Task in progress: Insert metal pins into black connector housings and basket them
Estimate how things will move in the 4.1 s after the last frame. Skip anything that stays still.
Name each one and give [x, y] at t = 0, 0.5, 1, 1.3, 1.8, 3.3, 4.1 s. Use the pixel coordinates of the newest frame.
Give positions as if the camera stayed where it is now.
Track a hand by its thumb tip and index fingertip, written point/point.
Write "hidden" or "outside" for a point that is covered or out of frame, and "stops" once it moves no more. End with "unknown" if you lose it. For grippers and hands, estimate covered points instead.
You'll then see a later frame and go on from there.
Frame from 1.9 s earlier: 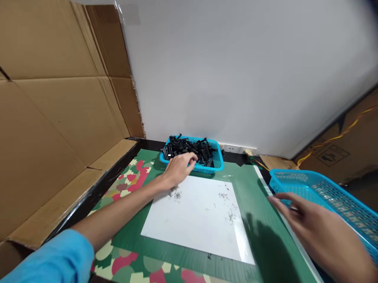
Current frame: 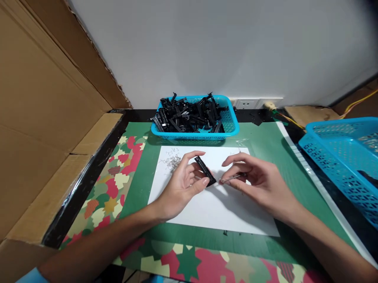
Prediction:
black connector housing: [205, 171] [203, 174] [206, 173] [202, 170] [201, 169] [207, 196] [209, 183]
thin metal pin: [229, 179] [219, 189] [222, 188] [223, 185] [225, 180] [233, 198] [231, 184]
left hand: [211, 180]/[204, 155] [207, 175]/[211, 171] [214, 187]/[214, 186] [213, 183]/[213, 185] [211, 181]/[206, 168] [202, 186]/[212, 182] [199, 177]/[209, 171]
right hand: [226, 177]/[224, 167] [227, 184]/[216, 187] [224, 186]/[218, 184] [222, 185]/[218, 185] [219, 182]/[220, 184] [212, 212]/[217, 212] [224, 188]/[223, 197]

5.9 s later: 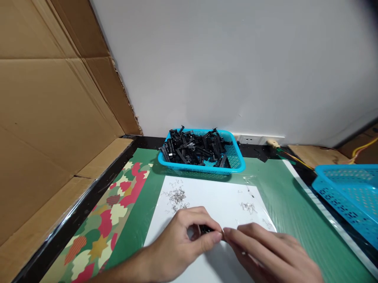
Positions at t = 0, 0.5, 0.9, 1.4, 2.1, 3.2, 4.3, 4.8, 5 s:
black connector housing: [207, 230] [221, 219] [214, 226] [217, 230] [216, 228] [215, 228] [198, 186] [214, 206] [215, 205]
thin metal pin: hidden hidden hidden hidden hidden [238, 207] [243, 213] [236, 211] [225, 216]
left hand: [225, 236]/[227, 241] [216, 232]/[228, 224] [223, 246]/[221, 223] [226, 257]/[225, 241] [220, 244]/[223, 242] [215, 240]/[226, 241] [197, 192]/[196, 190] [213, 216]/[218, 210] [215, 226]/[220, 212]

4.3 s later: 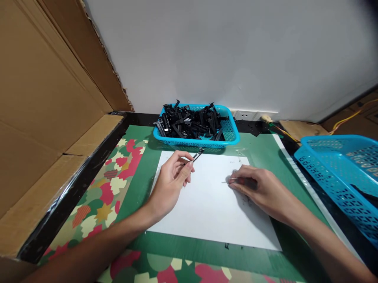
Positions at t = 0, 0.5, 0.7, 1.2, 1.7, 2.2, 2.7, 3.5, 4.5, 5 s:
black connector housing: [196, 156] [210, 172] [211, 172] [210, 171] [208, 172] [207, 173] [206, 173] [206, 172] [209, 178] [211, 180]
thin metal pin: [234, 178] [230, 176] [220, 180] [219, 179] [225, 176] [233, 183] [236, 200] [238, 204] [243, 212] [238, 211]
left hand: [194, 161]/[193, 161] [209, 180]/[213, 176] [211, 188]/[216, 177] [207, 186]/[212, 183] [206, 187]/[215, 178] [202, 190]/[216, 174] [213, 194]/[221, 178] [215, 189]/[218, 187] [219, 189]/[214, 197] [215, 190]/[212, 197]
right hand: [230, 181]/[229, 184] [227, 179]/[228, 187] [216, 183]/[218, 193] [211, 184]/[214, 197] [214, 179]/[214, 190] [213, 184]/[211, 178] [219, 185]/[215, 183] [219, 187]/[215, 189] [227, 194]/[215, 190] [222, 196]/[211, 192]

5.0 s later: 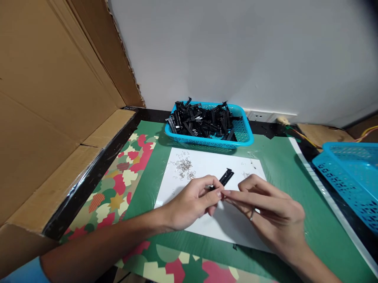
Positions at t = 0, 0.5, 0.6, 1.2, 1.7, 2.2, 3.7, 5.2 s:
black connector housing: [223, 180] [218, 173] [218, 172] [228, 183] [228, 185] [230, 181] [225, 190] [216, 190]
thin metal pin: [252, 214] [251, 209] [253, 207] [258, 228] [260, 239] [250, 219] [251, 179] hidden
left hand: [228, 190]/[224, 197] [227, 188]/[224, 196] [227, 189]/[224, 196] [234, 203]/[217, 169] [238, 217]/[222, 173] [227, 189]/[219, 178] [219, 198]/[218, 197] [216, 194]/[218, 192]
right hand: [234, 197]/[224, 191] [229, 191]/[223, 192] [229, 191]/[224, 193] [241, 202]/[235, 200] [238, 207]/[231, 207] [235, 198]/[224, 195] [241, 183]/[240, 177] [231, 185]/[227, 186]

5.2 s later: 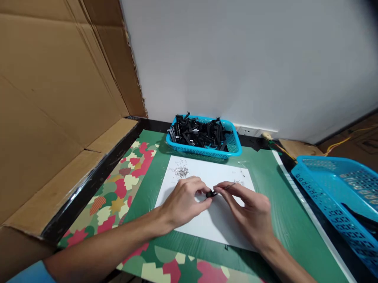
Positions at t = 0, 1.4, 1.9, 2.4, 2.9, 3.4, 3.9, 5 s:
black connector housing: hidden hidden hidden [228, 151] [213, 181] [212, 182] [211, 179] [214, 188]
left hand: [210, 197]/[212, 195] [214, 196]/[222, 188] [211, 204]/[220, 204] [210, 186]/[218, 180] [212, 185]/[215, 182] [210, 183]/[216, 177] [214, 191]/[217, 188] [221, 195]/[218, 199]

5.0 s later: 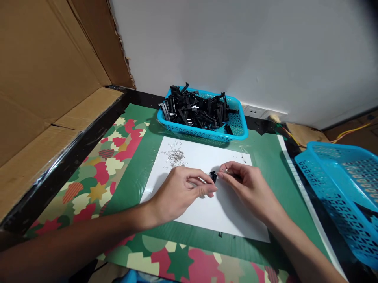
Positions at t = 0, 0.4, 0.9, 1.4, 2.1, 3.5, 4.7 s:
black connector housing: [213, 178] [213, 178] [212, 177] [213, 177] [212, 212] [214, 189] [215, 181]
left hand: [222, 187]/[216, 189] [223, 190]/[217, 190] [222, 187]/[217, 189] [208, 168]/[210, 174] [217, 177]/[209, 187] [214, 170]/[206, 168] [206, 183]/[207, 184]
right hand: [217, 171]/[218, 177] [215, 171]/[216, 176] [220, 171]/[219, 174] [224, 172]/[224, 174] [218, 192]/[216, 191] [219, 193]/[217, 181] [224, 170]/[223, 173]

